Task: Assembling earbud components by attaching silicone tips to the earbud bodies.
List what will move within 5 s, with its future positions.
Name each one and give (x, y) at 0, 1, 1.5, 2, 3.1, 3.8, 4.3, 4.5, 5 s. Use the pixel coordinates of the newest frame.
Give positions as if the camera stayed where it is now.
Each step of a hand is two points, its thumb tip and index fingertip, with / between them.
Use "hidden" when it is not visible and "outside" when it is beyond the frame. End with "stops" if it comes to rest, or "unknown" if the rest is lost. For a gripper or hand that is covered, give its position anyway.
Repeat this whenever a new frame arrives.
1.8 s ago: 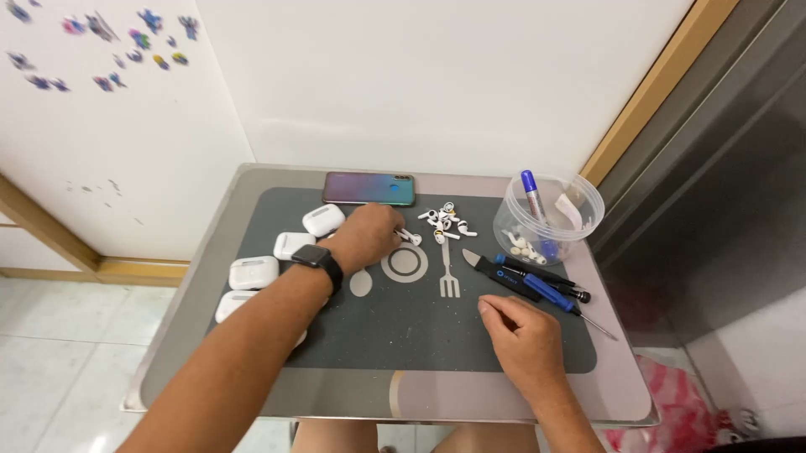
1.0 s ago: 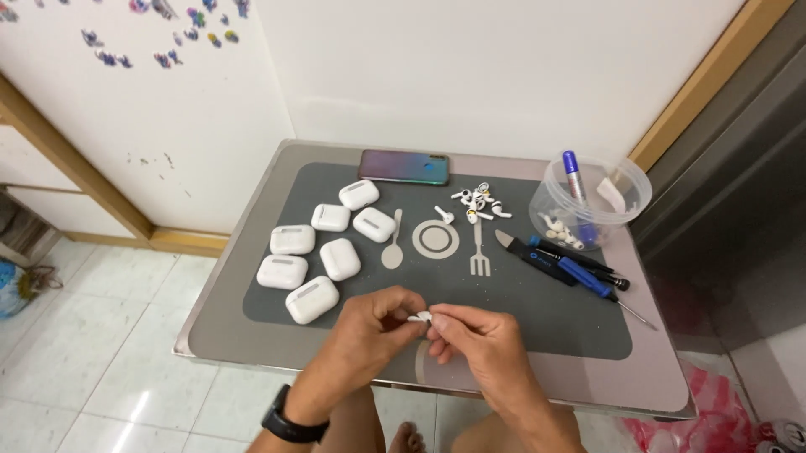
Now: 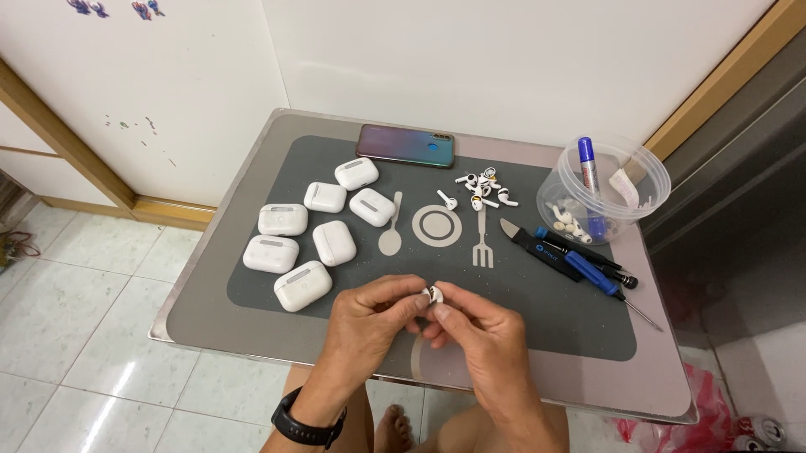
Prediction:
white earbud: (433, 294) (425, 293) (429, 295) (429, 299) (432, 300) (437, 305) (428, 305) (434, 305) (440, 312)
left hand: (427, 299)/(433, 292) (421, 305)/(416, 271) (428, 306)/(430, 300) (425, 307)/(430, 293) (426, 306)/(432, 295) (451, 307)/(447, 323) (421, 295)/(417, 302) (430, 291)/(433, 299) (439, 321)/(446, 317)
right hand: (438, 309)/(433, 282) (432, 305)/(425, 283) (435, 309)/(430, 287) (436, 313)/(429, 289) (438, 311)/(429, 294) (447, 313)/(427, 305) (431, 312)/(422, 304) (435, 309)/(432, 313) (448, 321)/(431, 326)

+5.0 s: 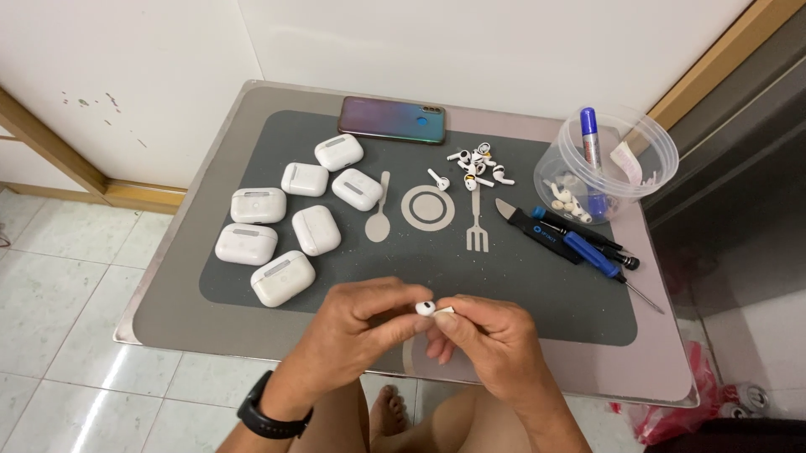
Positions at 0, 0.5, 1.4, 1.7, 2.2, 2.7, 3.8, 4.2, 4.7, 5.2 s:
white earbud: (431, 308) (423, 312) (423, 308) (430, 302) (426, 309) (426, 315) (418, 299) (420, 300) (419, 307) (613, 148)
left hand: (429, 319)/(438, 314) (421, 320)/(433, 310) (429, 318)/(434, 301) (432, 319)/(444, 291) (425, 317)/(435, 307) (427, 325)/(438, 307) (412, 303)/(424, 293) (414, 310)/(427, 284) (423, 317)/(425, 308) (403, 291)/(416, 301)
right hand: (439, 317)/(422, 322) (434, 315)/(419, 335) (439, 309)/(423, 314) (444, 306)/(435, 306) (438, 321)/(435, 305) (440, 323)/(438, 312) (431, 309)/(422, 304) (433, 311)/(425, 303) (435, 309)/(426, 312) (626, 151)/(624, 175)

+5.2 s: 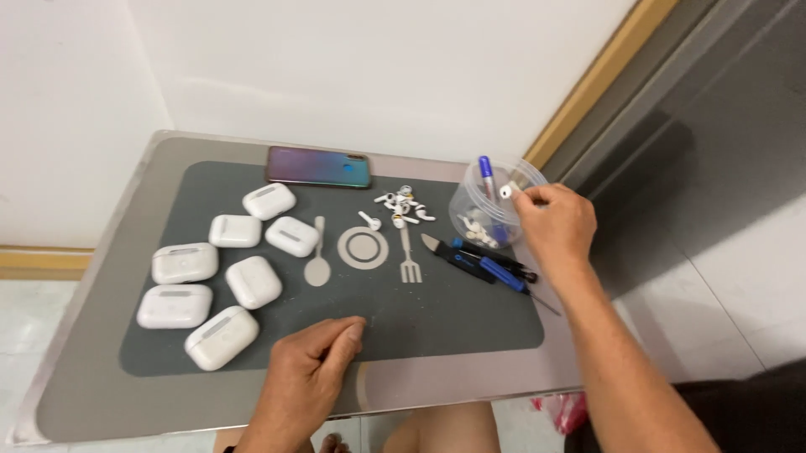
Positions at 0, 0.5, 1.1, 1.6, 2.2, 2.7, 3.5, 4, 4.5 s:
white earbud: (370, 220) (364, 217) (374, 311) (368, 330) (373, 330) stops
left hand: (355, 331)/(367, 339) (355, 324)/(360, 343) (375, 344)/(371, 307) (364, 342)/(373, 335) (380, 360)/(382, 323) (372, 357)/(380, 328) (366, 354)/(374, 332) stops
right hand: (518, 192)/(519, 211) (364, 221)/(382, 206) (381, 311)/(371, 315) (375, 329)/(363, 327) (381, 329)/(370, 323) (377, 336)/(366, 335) (379, 338)/(370, 332) (377, 336)/(370, 341) (378, 337)/(373, 348)

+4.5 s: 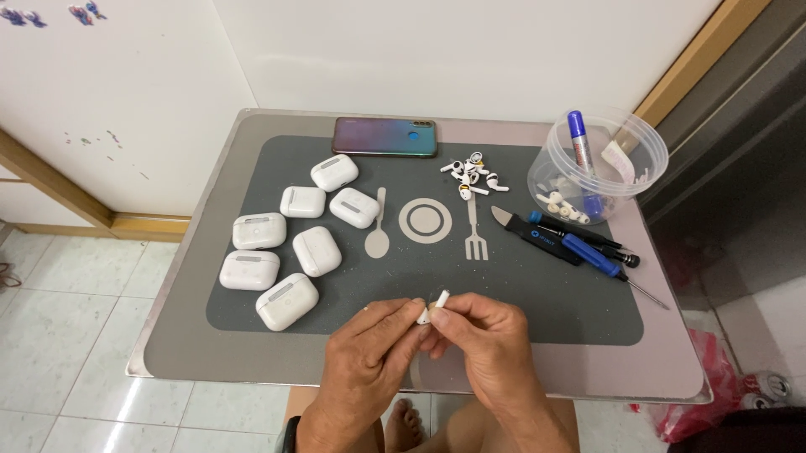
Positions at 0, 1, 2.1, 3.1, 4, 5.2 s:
left hand: (424, 326)/(423, 305) (425, 314)/(423, 302) (421, 322)/(425, 284) (426, 331)/(434, 312) (417, 324)/(419, 316) (419, 326)/(428, 301)
right hand: (433, 313)/(428, 324) (433, 306)/(424, 317) (432, 308)/(423, 305) (432, 321)/(449, 346) (426, 328)/(420, 336) (432, 328)/(423, 328)

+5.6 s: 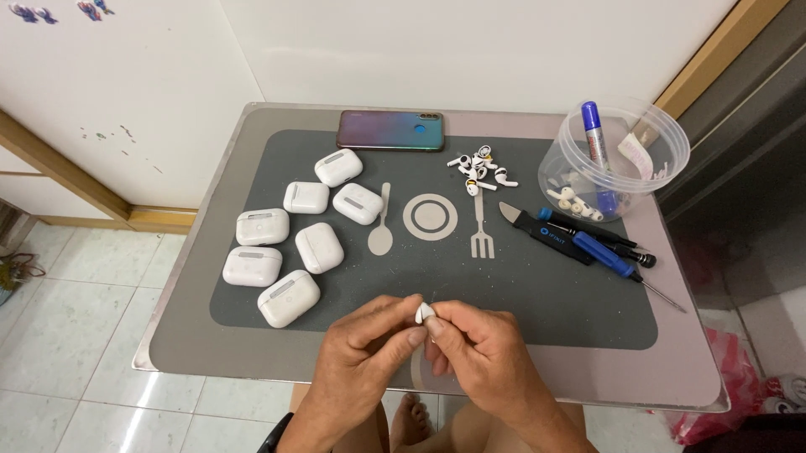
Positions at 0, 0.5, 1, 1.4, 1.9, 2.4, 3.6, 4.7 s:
white earbud: (424, 312) (423, 318) (420, 320) (420, 323) (414, 317) (410, 323) (420, 301) (409, 306)
left hand: (420, 334)/(426, 301) (408, 330)/(424, 304) (407, 323)/(420, 303) (412, 324)/(422, 310) (411, 318)/(419, 307) (402, 328)/(407, 310) (407, 317)/(424, 285) (400, 308)/(414, 290)
right hand: (431, 322)/(421, 340) (429, 330)/(420, 336) (425, 330)/(420, 350) (423, 329)/(422, 369) (414, 323)/(404, 362) (413, 335)/(403, 334) (425, 312)/(426, 308) (412, 316)/(409, 346)

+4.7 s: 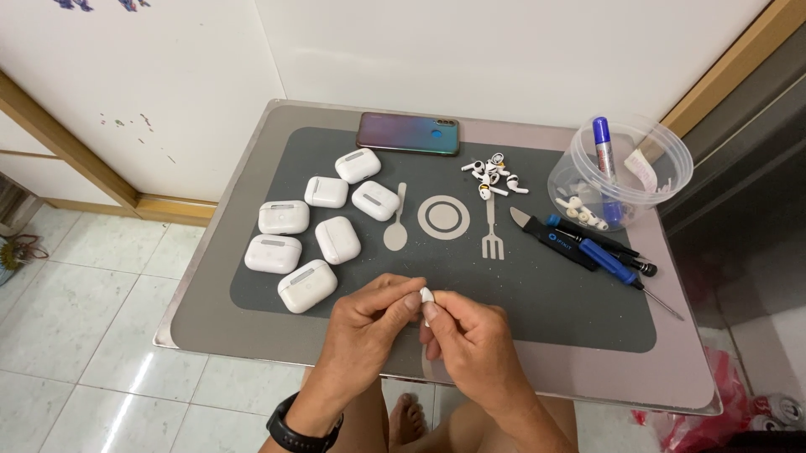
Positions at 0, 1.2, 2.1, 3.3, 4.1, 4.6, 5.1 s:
left hand: (416, 299)/(429, 283) (418, 311)/(427, 283) (420, 300)/(429, 286) (420, 285)/(449, 293) (413, 277)/(434, 297) (401, 285)/(426, 280) (414, 280)/(434, 287)
right hand: (429, 307)/(424, 335) (430, 311)/(424, 340) (433, 306)/(430, 348) (426, 306)/(420, 339) (421, 308)/(408, 333) (422, 314)/(405, 316) (422, 315)/(407, 321)

